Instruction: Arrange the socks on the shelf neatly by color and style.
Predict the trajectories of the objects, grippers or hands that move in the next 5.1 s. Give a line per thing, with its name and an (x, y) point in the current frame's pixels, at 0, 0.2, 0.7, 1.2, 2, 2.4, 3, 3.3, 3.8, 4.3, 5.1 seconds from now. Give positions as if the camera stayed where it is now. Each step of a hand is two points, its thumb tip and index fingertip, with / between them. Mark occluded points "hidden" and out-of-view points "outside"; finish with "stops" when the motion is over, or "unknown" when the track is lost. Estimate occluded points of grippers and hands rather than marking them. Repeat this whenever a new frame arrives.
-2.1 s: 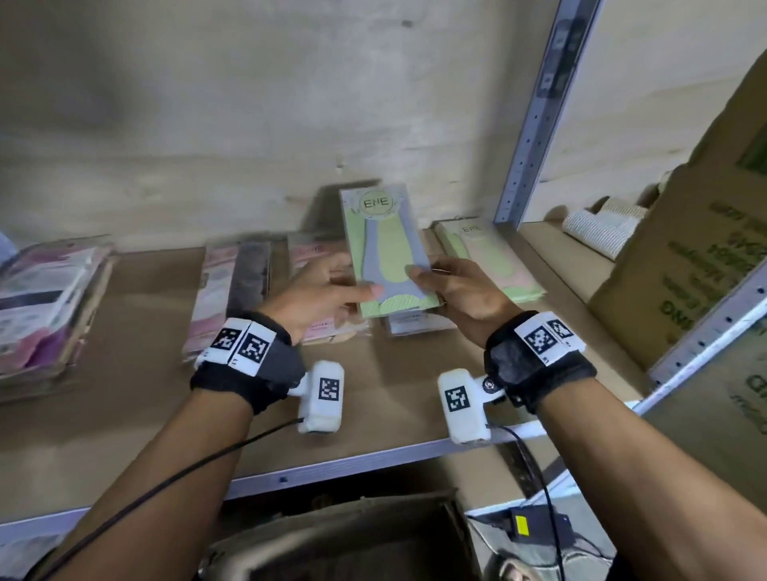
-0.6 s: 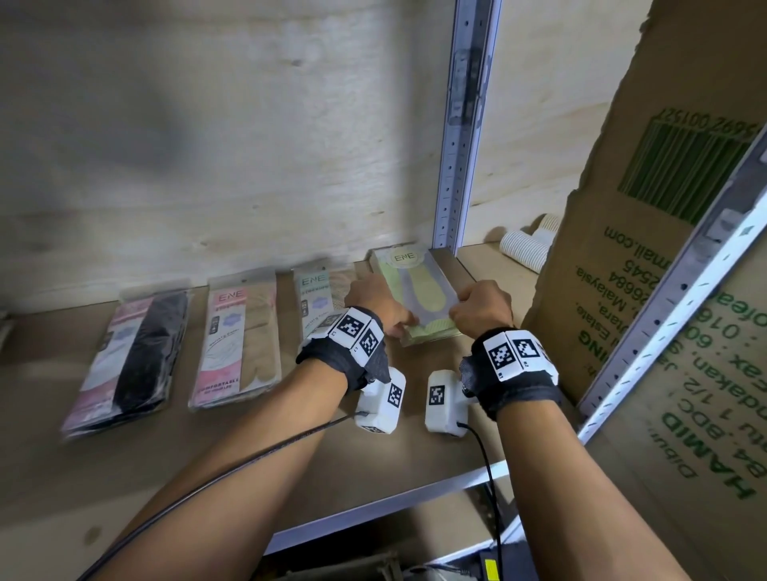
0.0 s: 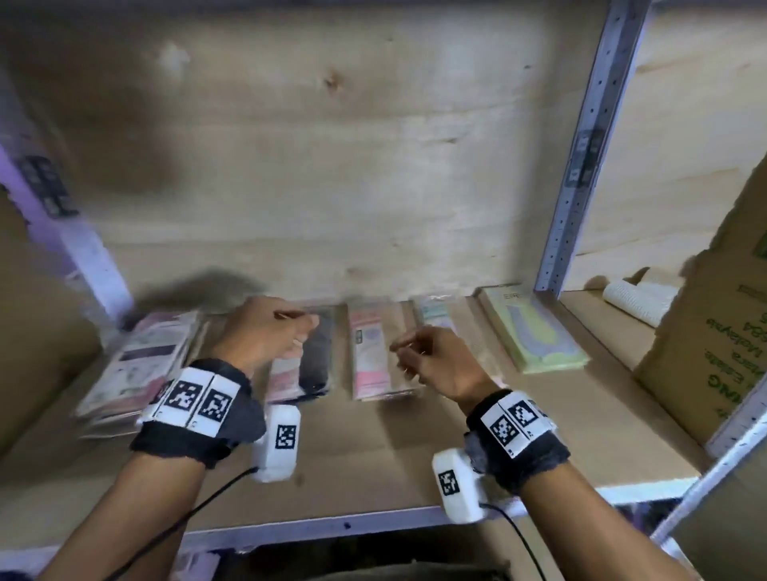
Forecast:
beige socks in pink-label packet: (144, 359) (144, 359) (132, 355) (140, 366) (291, 342) (365, 377) (376, 394) (360, 401) (357, 400) (366, 350) (378, 335)
left hand: (319, 319)/(313, 321) (191, 340)/(190, 346) (126, 370)/(115, 391) (128, 387)/(124, 398) (298, 330)/(302, 331) (354, 354)/(359, 351) (309, 310)/(311, 338) (302, 318)/(313, 344) (303, 328)/(317, 351) (375, 393)/(374, 387) (368, 363)/(355, 359)
right hand: (405, 353)/(398, 352) (304, 374)/(296, 374) (157, 374)/(164, 379) (175, 391)/(182, 385) (362, 386)/(355, 367) (410, 397)/(403, 380) (424, 405)/(410, 388) (419, 414)/(402, 391) (422, 416)/(403, 391) (405, 379)/(404, 358) (401, 362)/(412, 341)

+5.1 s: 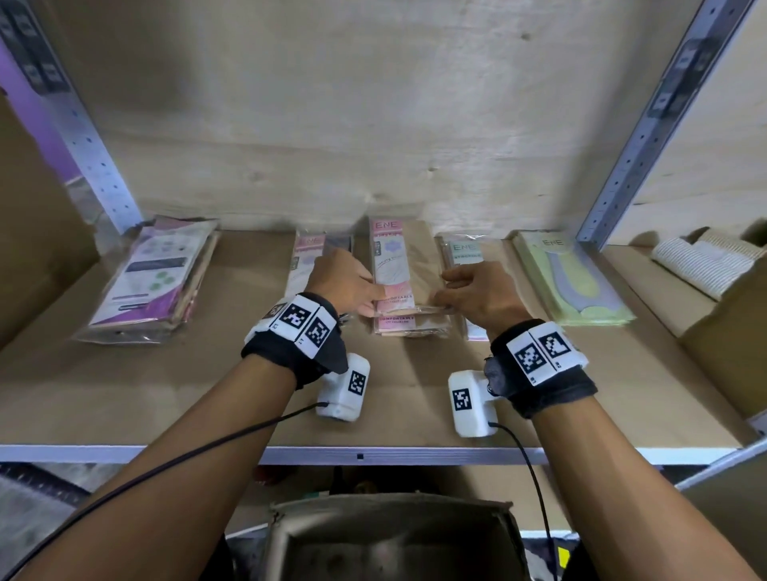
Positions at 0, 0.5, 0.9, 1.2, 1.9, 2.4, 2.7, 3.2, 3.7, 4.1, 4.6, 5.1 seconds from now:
beige socks in purple-label packet: (152, 273) (152, 273) (152, 273) (152, 273) (103, 275) (144, 278) (219, 252) (389, 245) (439, 313) (429, 336) (438, 342) (448, 331)
left hand: (393, 297)/(378, 291) (394, 302)/(375, 299) (326, 250)/(321, 257) (194, 254)/(193, 267) (131, 290)/(120, 274) (113, 293)/(127, 265) (210, 266)/(212, 241) (379, 258)/(368, 270) (376, 237)/(362, 233) (354, 239)/(345, 277) (355, 244)/(345, 281) (354, 232)/(362, 250)
right hand: (429, 299)/(442, 279) (431, 310)/(443, 293) (426, 272)/(428, 266) (351, 284)/(348, 282) (171, 291)/(179, 290) (220, 289)/(225, 265) (285, 234)/(271, 224) (445, 222)/(428, 232) (459, 302)/(464, 298) (457, 326)/(450, 318) (468, 324)/(458, 316) (486, 316)/(476, 313)

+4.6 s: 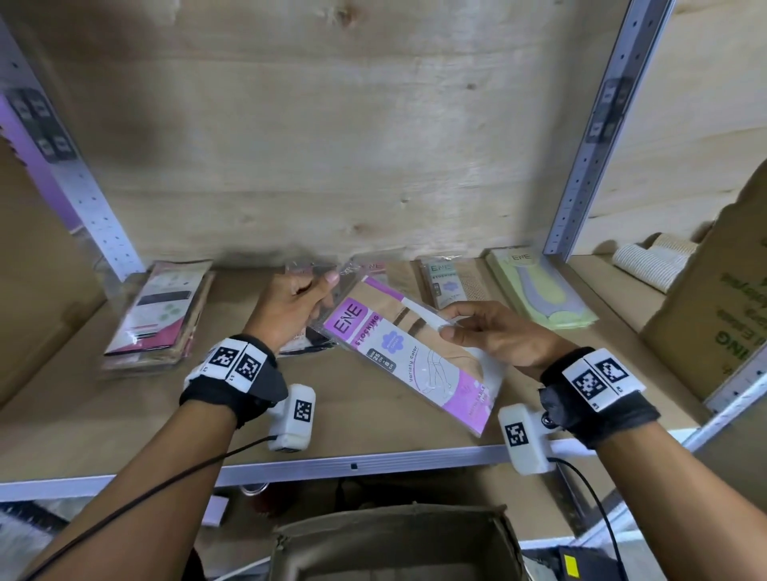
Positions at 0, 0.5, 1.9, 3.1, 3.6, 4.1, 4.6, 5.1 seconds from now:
beige socks in purple-label packet: (413, 351) (420, 340) (387, 302) (468, 296) (467, 297) (459, 288) stops
left hand: (336, 271)/(330, 305) (334, 261)/(342, 277) (399, 338)/(401, 325) (454, 326)/(436, 307) (453, 328)/(438, 304) (454, 305)/(437, 289) (283, 278)/(283, 279) (142, 309)/(140, 318)
right hand: (443, 335)/(433, 328) (456, 326)/(447, 323) (431, 337)/(437, 333) (500, 322)/(509, 309) (496, 324)/(509, 309) (498, 312)/(513, 297) (397, 310)/(394, 309) (216, 320)/(212, 320)

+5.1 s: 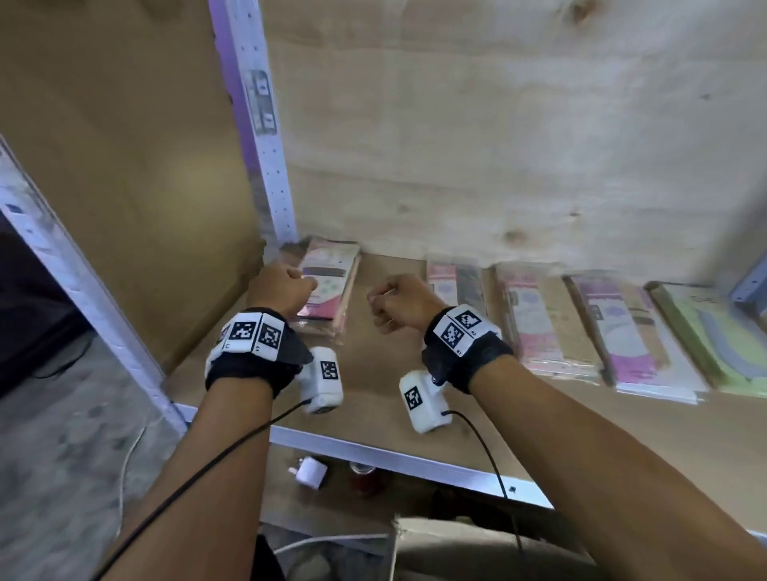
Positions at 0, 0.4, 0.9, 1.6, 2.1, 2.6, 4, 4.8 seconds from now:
black socks in pink-label packet: (325, 279) (327, 283) (387, 278) (548, 327) (566, 363) (575, 295) (585, 305) (558, 378)
left hand: (318, 281)/(312, 288) (306, 299)/(293, 297) (367, 239)/(359, 259) (519, 293)/(514, 293) (515, 291)/(506, 305) (510, 315)/(517, 299) (570, 349)/(561, 344) (500, 285)/(488, 286)
right hand: (377, 304)/(372, 303) (336, 309)/(346, 307) (412, 279)/(408, 273) (605, 328)/(600, 316) (629, 366)/(611, 347) (632, 316)/(608, 326) (581, 352)/(567, 338) (598, 412)/(570, 396)

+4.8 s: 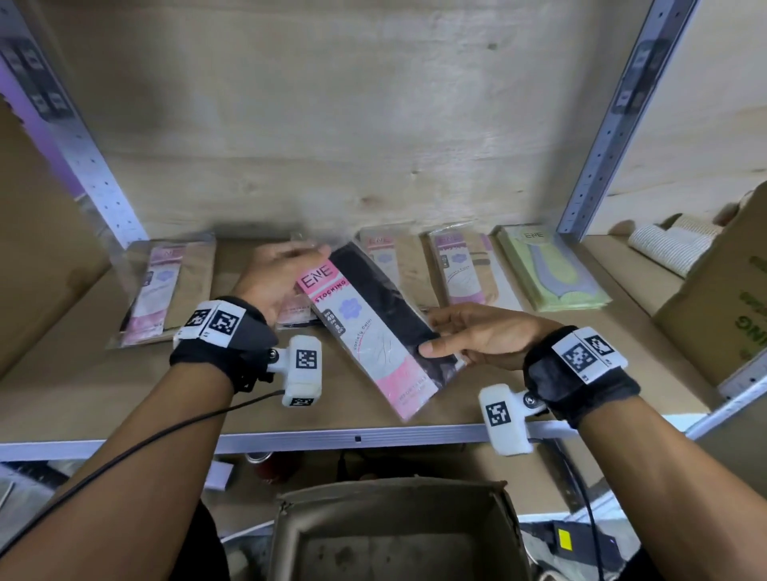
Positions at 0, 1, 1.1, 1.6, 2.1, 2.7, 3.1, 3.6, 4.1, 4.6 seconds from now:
black socks in pink-label packet: (378, 328) (402, 348) (401, 333) (346, 262) (307, 260) (309, 271) (306, 259) stops
beige socks in pink-label packet: (169, 290) (169, 290) (169, 290) (169, 290) (169, 290) (169, 290) (169, 290) (176, 290) (190, 285) (321, 310)
left hand: (331, 250)/(325, 252) (315, 239)/(330, 269) (303, 235)/(330, 273) (330, 299)/(332, 293) (291, 290)/(287, 284) (294, 298)/(287, 296) (241, 256)/(233, 281) (155, 295)/(147, 312) (139, 265)/(160, 293) (232, 233)/(229, 264)
right hand: (415, 351)/(406, 342) (429, 345)/(413, 328) (424, 329)/(412, 322) (353, 262)/(353, 269) (324, 278)/(339, 273) (327, 291)/(343, 285) (322, 251)/(332, 236) (200, 300)/(199, 299) (207, 287)/(205, 284) (358, 293)/(349, 285)

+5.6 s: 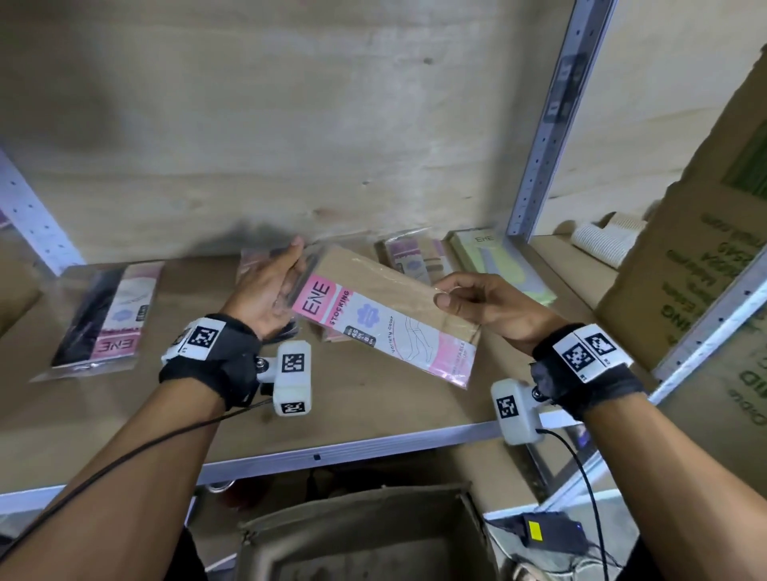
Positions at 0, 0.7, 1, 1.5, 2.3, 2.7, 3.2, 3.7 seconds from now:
beige socks in pink-label packet: (386, 313) (368, 299) (378, 269) (334, 278) (340, 281) (376, 289) (376, 269) (351, 275)
left hand: (300, 243)/(323, 256) (243, 244)/(300, 267) (366, 303)/(371, 309) (344, 315)/(346, 303) (326, 328)/(330, 317) (362, 338)/(372, 321) (361, 306)/(358, 290) (334, 302)/(328, 291)
right hand: (441, 302)/(431, 298) (421, 299)/(420, 295) (405, 284)/(419, 283) (364, 327)/(371, 299) (378, 337)/(381, 319) (417, 341)/(423, 330) (410, 309)/(420, 298) (377, 299)/(388, 291)

